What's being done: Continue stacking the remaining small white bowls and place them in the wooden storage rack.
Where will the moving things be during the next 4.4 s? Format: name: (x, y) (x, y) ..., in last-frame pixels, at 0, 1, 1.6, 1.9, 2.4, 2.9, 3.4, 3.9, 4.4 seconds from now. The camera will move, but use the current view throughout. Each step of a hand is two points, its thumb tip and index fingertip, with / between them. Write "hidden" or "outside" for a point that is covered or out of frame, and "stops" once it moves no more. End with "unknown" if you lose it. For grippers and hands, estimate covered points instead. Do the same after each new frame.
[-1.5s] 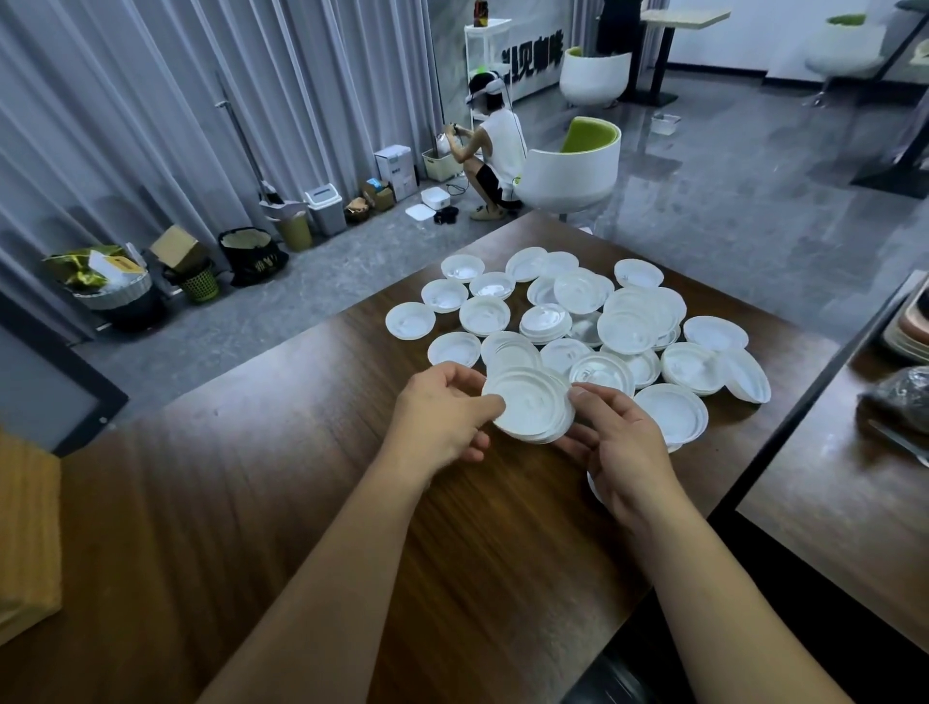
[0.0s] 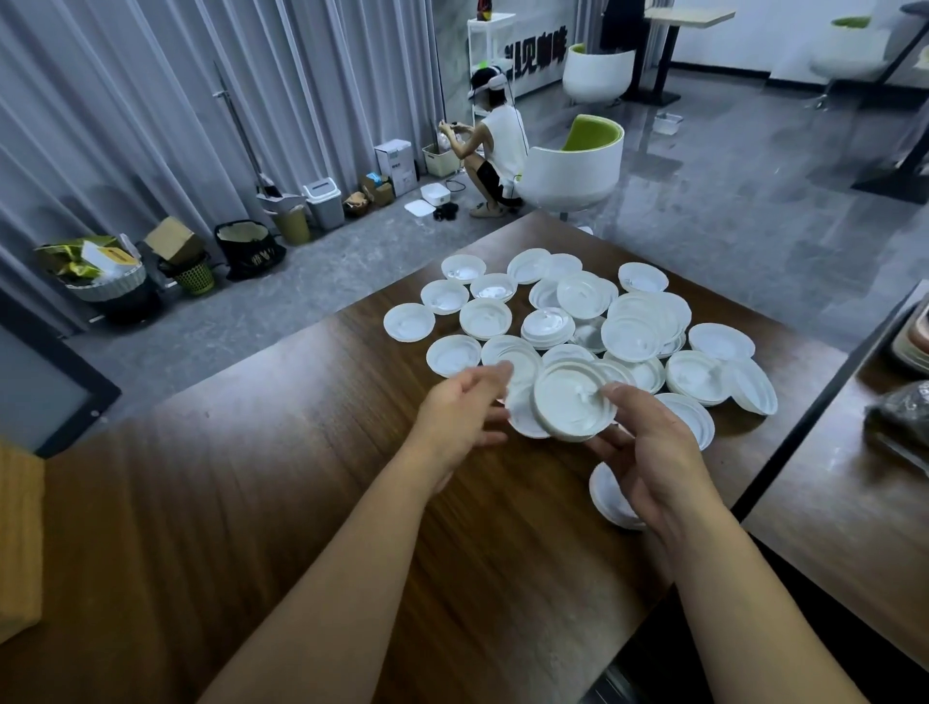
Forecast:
stack of small white bowls: (573, 399) (531, 406) (514, 423) (545, 423) (605, 397) (604, 400) (523, 425) (483, 434) (331, 485)
small white plastic bowl: (515, 380) (472, 393) (513, 417) (545, 420) (606, 395) (607, 396) hidden hidden hidden
small white plastic bowl: (528, 415) (528, 415) (528, 415) (528, 415) (528, 415) (496, 404) (507, 416) (482, 426) (328, 483)
left hand: (510, 364)/(504, 374) (459, 384)/(439, 368) (509, 409)/(474, 387) (538, 414)/(502, 382) (498, 378)/(482, 383) (479, 395)/(468, 381) (496, 386)/(497, 368) (474, 399)/(474, 384) (337, 447)/(342, 469)
right hand: (599, 389)/(595, 385) (562, 393)/(561, 388) (557, 397)/(541, 393) (582, 399)/(562, 398) (640, 392)/(632, 390) (644, 394)/(635, 391) (554, 405)/(540, 404) (518, 408)/(500, 411) (367, 461)/(364, 445)

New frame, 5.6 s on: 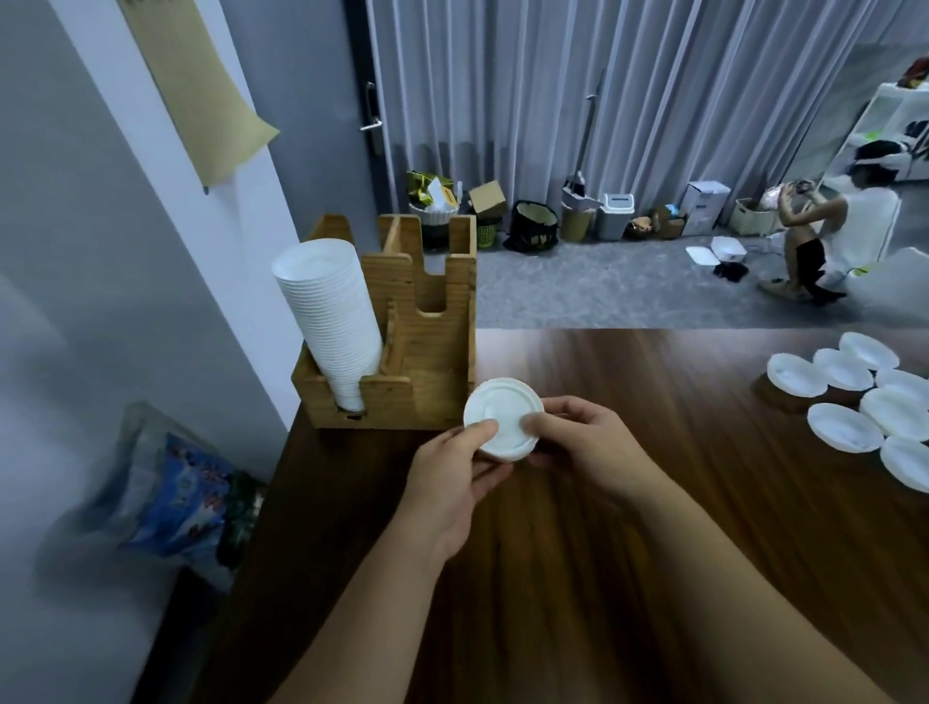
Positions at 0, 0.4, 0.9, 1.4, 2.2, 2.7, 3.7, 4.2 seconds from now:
stack of small white bowls: (504, 418) (435, 368) (432, 356) (434, 382) stops
small white plastic bowl: (504, 417) (435, 365) (433, 351) (435, 373) (436, 369) (441, 368) hidden hidden
left hand: (492, 422)/(493, 419) (431, 374)/(426, 378) (436, 362)/(441, 383) (437, 382)/(435, 407) (422, 375)/(432, 399) (503, 403)/(514, 418) outside outside
right hand: (523, 416)/(522, 409) (506, 383)/(474, 340) (509, 398)/(472, 345) (510, 399)/(473, 347) (503, 408)/(471, 345) (561, 440)/(549, 392) outside outside

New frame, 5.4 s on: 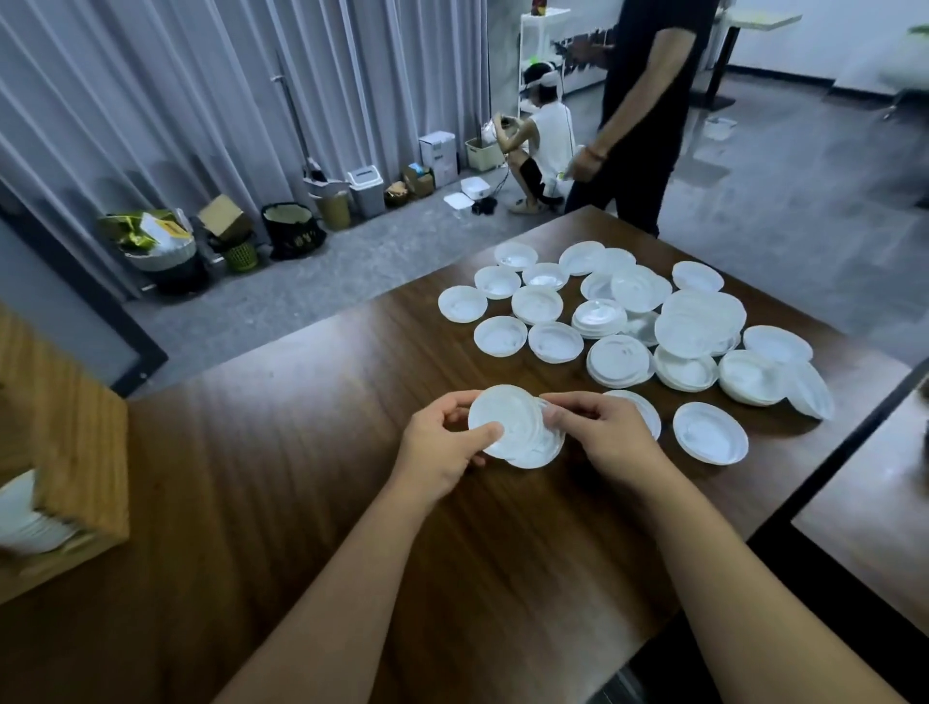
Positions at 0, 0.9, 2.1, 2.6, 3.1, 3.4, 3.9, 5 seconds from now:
stack of small white bowls: (531, 437) (642, 376) (552, 423) (555, 426) (550, 425) (563, 423) (715, 401) (611, 398)
small white plastic bowl: (504, 421) (642, 373) hidden hidden hidden hidden hidden hidden
small white plastic bowl: (631, 415) (631, 415) (546, 413) (549, 412) (551, 417) (565, 415) (718, 395) (616, 393)
left hand: (498, 424)/(487, 396) (569, 397)/(564, 402) (540, 413)/(534, 379) (548, 405)/(547, 372) (549, 409)/(541, 389) (558, 400)/(548, 400) (648, 414)/(664, 403) (523, 389)/(508, 367)
right hand: (547, 403)/(538, 396) (663, 377)/(661, 349) (580, 409)/(568, 395) (585, 410)/(568, 397) (580, 410)/(563, 397) (594, 422)/(579, 395) (743, 410)/(732, 390) (638, 401)/(627, 380)

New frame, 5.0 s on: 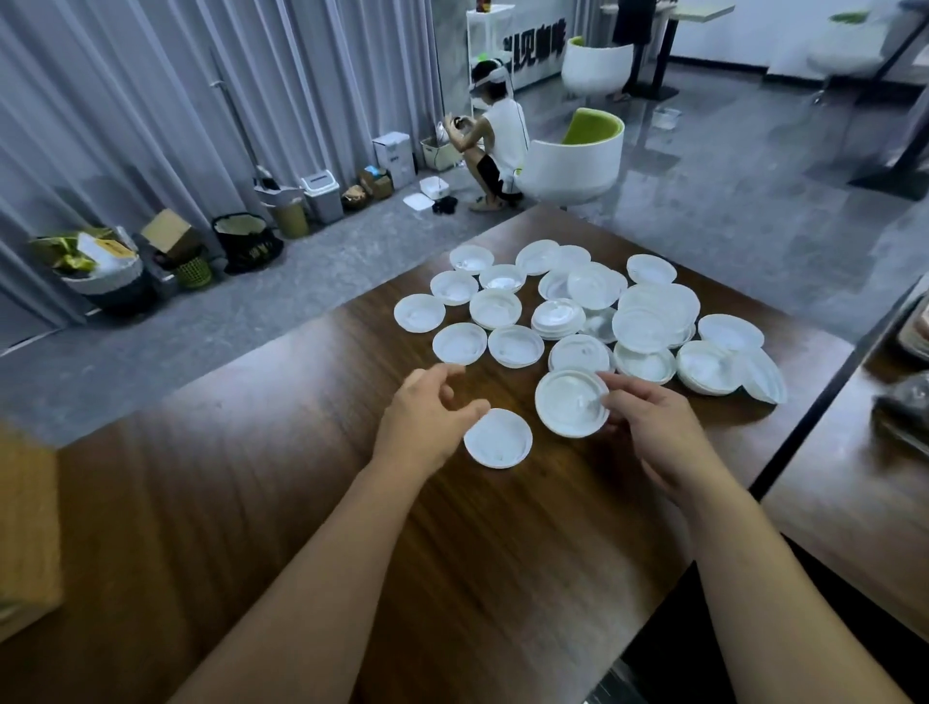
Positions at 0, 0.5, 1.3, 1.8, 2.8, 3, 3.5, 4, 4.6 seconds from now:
stack of small white bowls: (572, 402) (551, 401) (527, 413) (511, 407) (520, 394) (516, 392) (514, 397) stops
small white plastic bowl: (572, 401) (551, 399) hidden hidden hidden hidden hidden hidden hidden
small white plastic bowl: (498, 438) (496, 391) (527, 411) (511, 405) (520, 391) (517, 389) hidden hidden hidden
small white plastic bowl: (460, 344) (460, 344) (460, 344) (460, 344) (461, 358) (438, 359) (505, 393) (510, 401) (514, 402)
left hand: (483, 400)/(467, 378) (494, 399)/(466, 375) (520, 412)/(506, 394) (502, 396)/(496, 391) (439, 361)/(429, 359) (436, 375)/(421, 373) (493, 386)/(476, 388) (494, 391)/(479, 382) (488, 342)/(478, 341)
right hand: (599, 401)/(586, 382) (578, 404)/(570, 380) (553, 410)/(544, 389) (541, 391)/(526, 380) (543, 392)/(535, 379) (540, 391)/(534, 378) (543, 388)/(531, 378) (539, 390)/(527, 383) (544, 395)/(532, 386)

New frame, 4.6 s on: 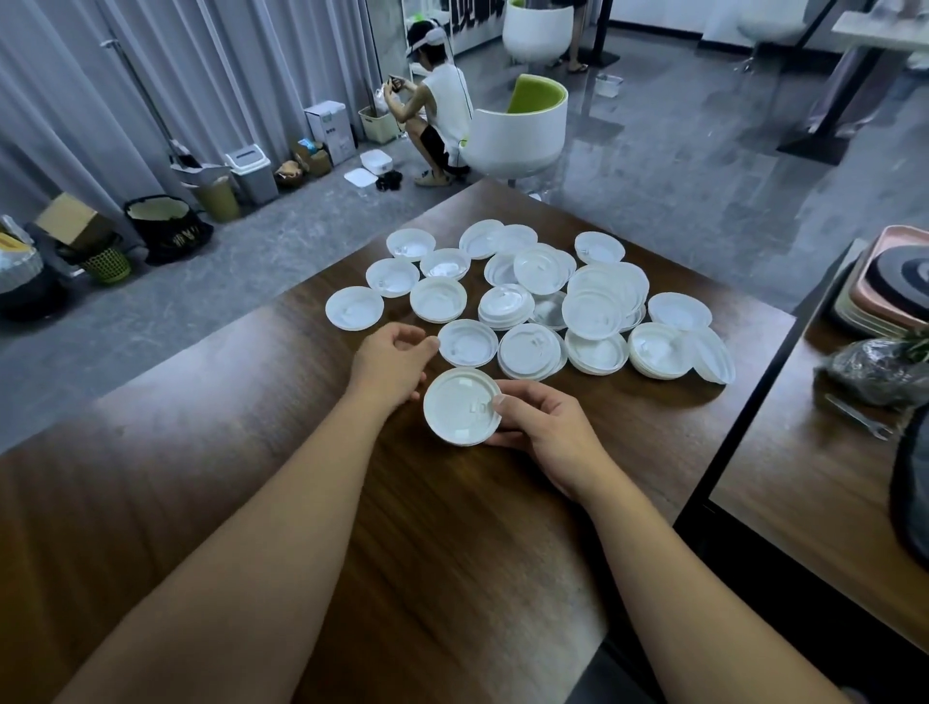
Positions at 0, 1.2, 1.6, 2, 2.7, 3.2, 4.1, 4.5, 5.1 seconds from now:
small white plastic bowl: (467, 343) (394, 418) (406, 389) (455, 387) (464, 398) (464, 393) (466, 394) (464, 390) hidden
small white plastic bowl: (354, 308) (354, 308) (354, 308) (354, 308) (354, 308) (353, 306) (398, 398) (364, 370) (461, 383)
left hand: (432, 337)/(422, 337) (371, 411)/(362, 392) (394, 395)/(383, 380) (430, 393)/(417, 400) (449, 392)/(431, 383) (365, 323)/(354, 313) (394, 409)/(413, 354) (372, 364)/(342, 351) (435, 364)/(425, 386)

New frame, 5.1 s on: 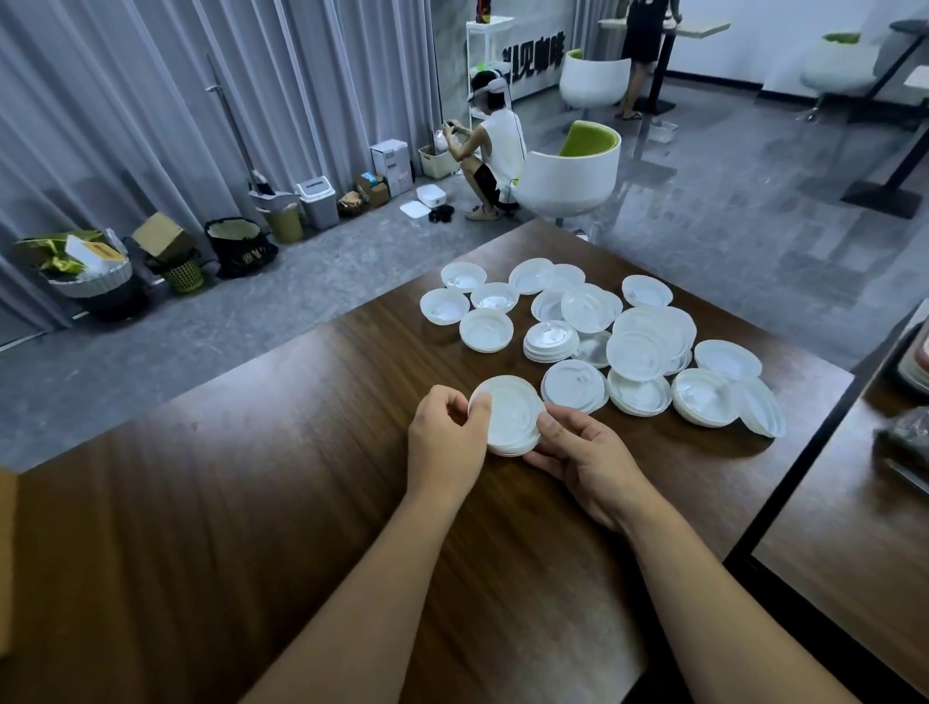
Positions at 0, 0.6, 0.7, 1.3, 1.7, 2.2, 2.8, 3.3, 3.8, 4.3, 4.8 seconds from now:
stack of small white bowls: (509, 420) (503, 428) (502, 430) (515, 425) (517, 424) (516, 423) (505, 423) (504, 426) (404, 460) (227, 507) outside
small white plastic bowl: (486, 329) (486, 329) (486, 329) (486, 329) (487, 339) (442, 377) (503, 413) (503, 422) (393, 465) (183, 530) outside
left hand: (481, 391)/(470, 411) (489, 412)/(483, 404) (490, 416)/(483, 408) (470, 342)/(457, 349) (467, 347)/(459, 348) (419, 384)/(407, 377) (483, 410)/(471, 401) (483, 401)/(478, 387) (392, 435)/(397, 426) (195, 526)/(206, 518) outside
right hand: (540, 416)/(529, 408) (528, 424)/(522, 412) (528, 426)/(521, 414) (533, 434)/(529, 414) (534, 431)/(533, 415) (534, 429)/(530, 414) (540, 418)/(524, 410) (533, 429)/(522, 415) (420, 456)/(423, 448) (256, 494)/(261, 493) outside/(14, 599)

